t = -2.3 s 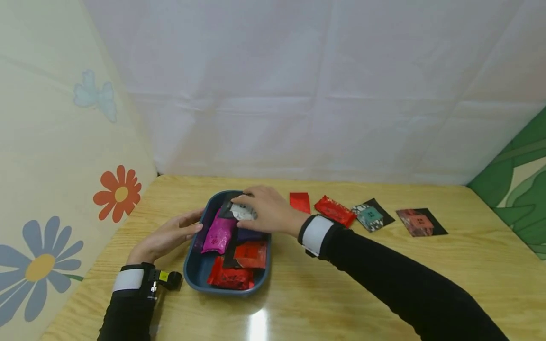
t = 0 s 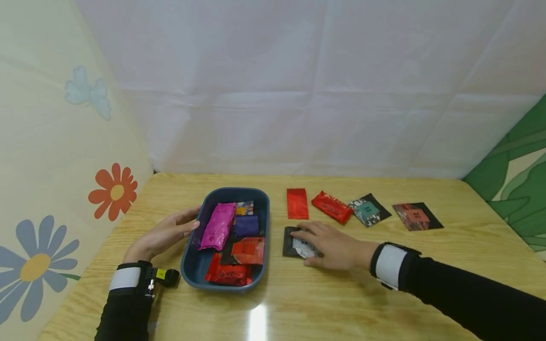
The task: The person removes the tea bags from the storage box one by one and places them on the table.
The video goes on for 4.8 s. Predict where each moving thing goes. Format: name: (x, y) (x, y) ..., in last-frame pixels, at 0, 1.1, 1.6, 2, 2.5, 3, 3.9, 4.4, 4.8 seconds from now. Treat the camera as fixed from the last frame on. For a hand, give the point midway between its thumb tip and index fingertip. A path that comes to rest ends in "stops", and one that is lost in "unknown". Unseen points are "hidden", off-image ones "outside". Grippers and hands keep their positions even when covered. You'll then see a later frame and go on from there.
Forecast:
magenta tea packet: (218, 226) (218, 226) (218, 226) (218, 226) (210, 231) (207, 230) (205, 223) (233, 218) (248, 234)
right hand: (308, 248) (286, 214) (247, 220) (235, 220) (222, 232) (222, 235) (224, 224) (242, 237) (258, 251)

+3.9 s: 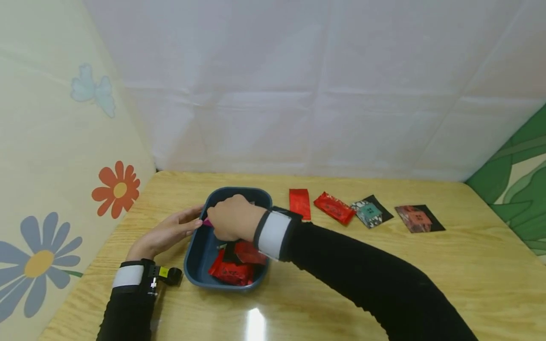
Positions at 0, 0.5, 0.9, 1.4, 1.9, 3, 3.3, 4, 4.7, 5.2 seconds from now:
magenta tea packet: (207, 223) (236, 218) (251, 234) (273, 241) (309, 243) (353, 252) (352, 253) (353, 257) (355, 271) (355, 271)
right hand: (226, 224) (244, 237) (260, 250) (285, 256) (322, 257) (362, 264) (362, 265) (355, 274) (350, 276) (325, 257)

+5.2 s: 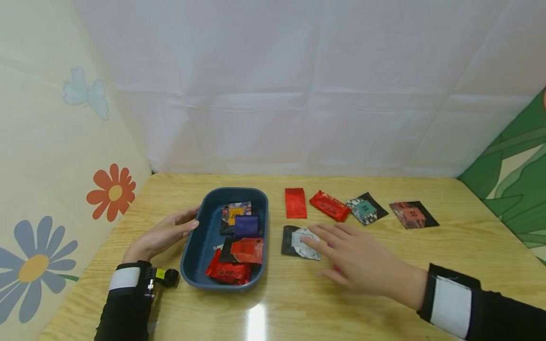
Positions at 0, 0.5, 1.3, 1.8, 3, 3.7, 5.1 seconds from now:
dark blue tea packet: (247, 225) (247, 225) (247, 225) hidden (238, 233) (241, 223) (286, 204)
right hand: (321, 255) (286, 241) (241, 218) (242, 225) (248, 227) (249, 220) (303, 209)

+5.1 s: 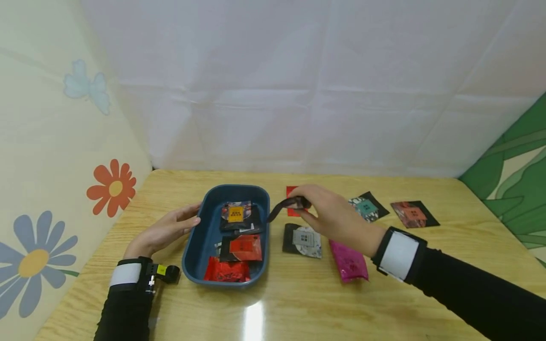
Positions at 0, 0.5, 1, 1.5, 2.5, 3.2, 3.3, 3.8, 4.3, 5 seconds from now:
dark blue tea packet: (288, 203) (318, 211) (350, 217) (377, 222) (391, 238) (390, 253) (390, 253) (392, 252) (396, 252) (395, 258)
right hand: (305, 207) (339, 216) (364, 220) (397, 225) (411, 229) (408, 237) (409, 237) (410, 240) (413, 233) (370, 224)

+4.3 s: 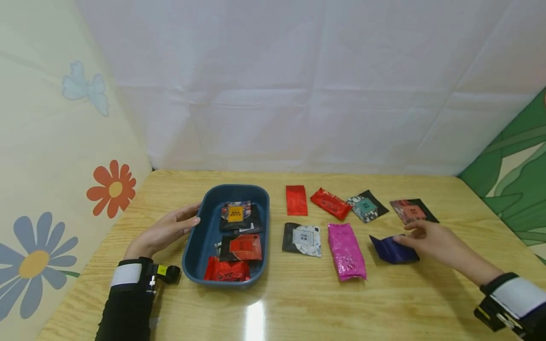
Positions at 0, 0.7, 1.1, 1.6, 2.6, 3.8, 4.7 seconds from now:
black and orange-red tea sachet: (241, 247) (241, 247) (241, 247) (241, 247) (241, 247) (221, 252) (221, 235)
right hand: (412, 231) (369, 223) (343, 221) (305, 224) (229, 253) (230, 257) (233, 241)

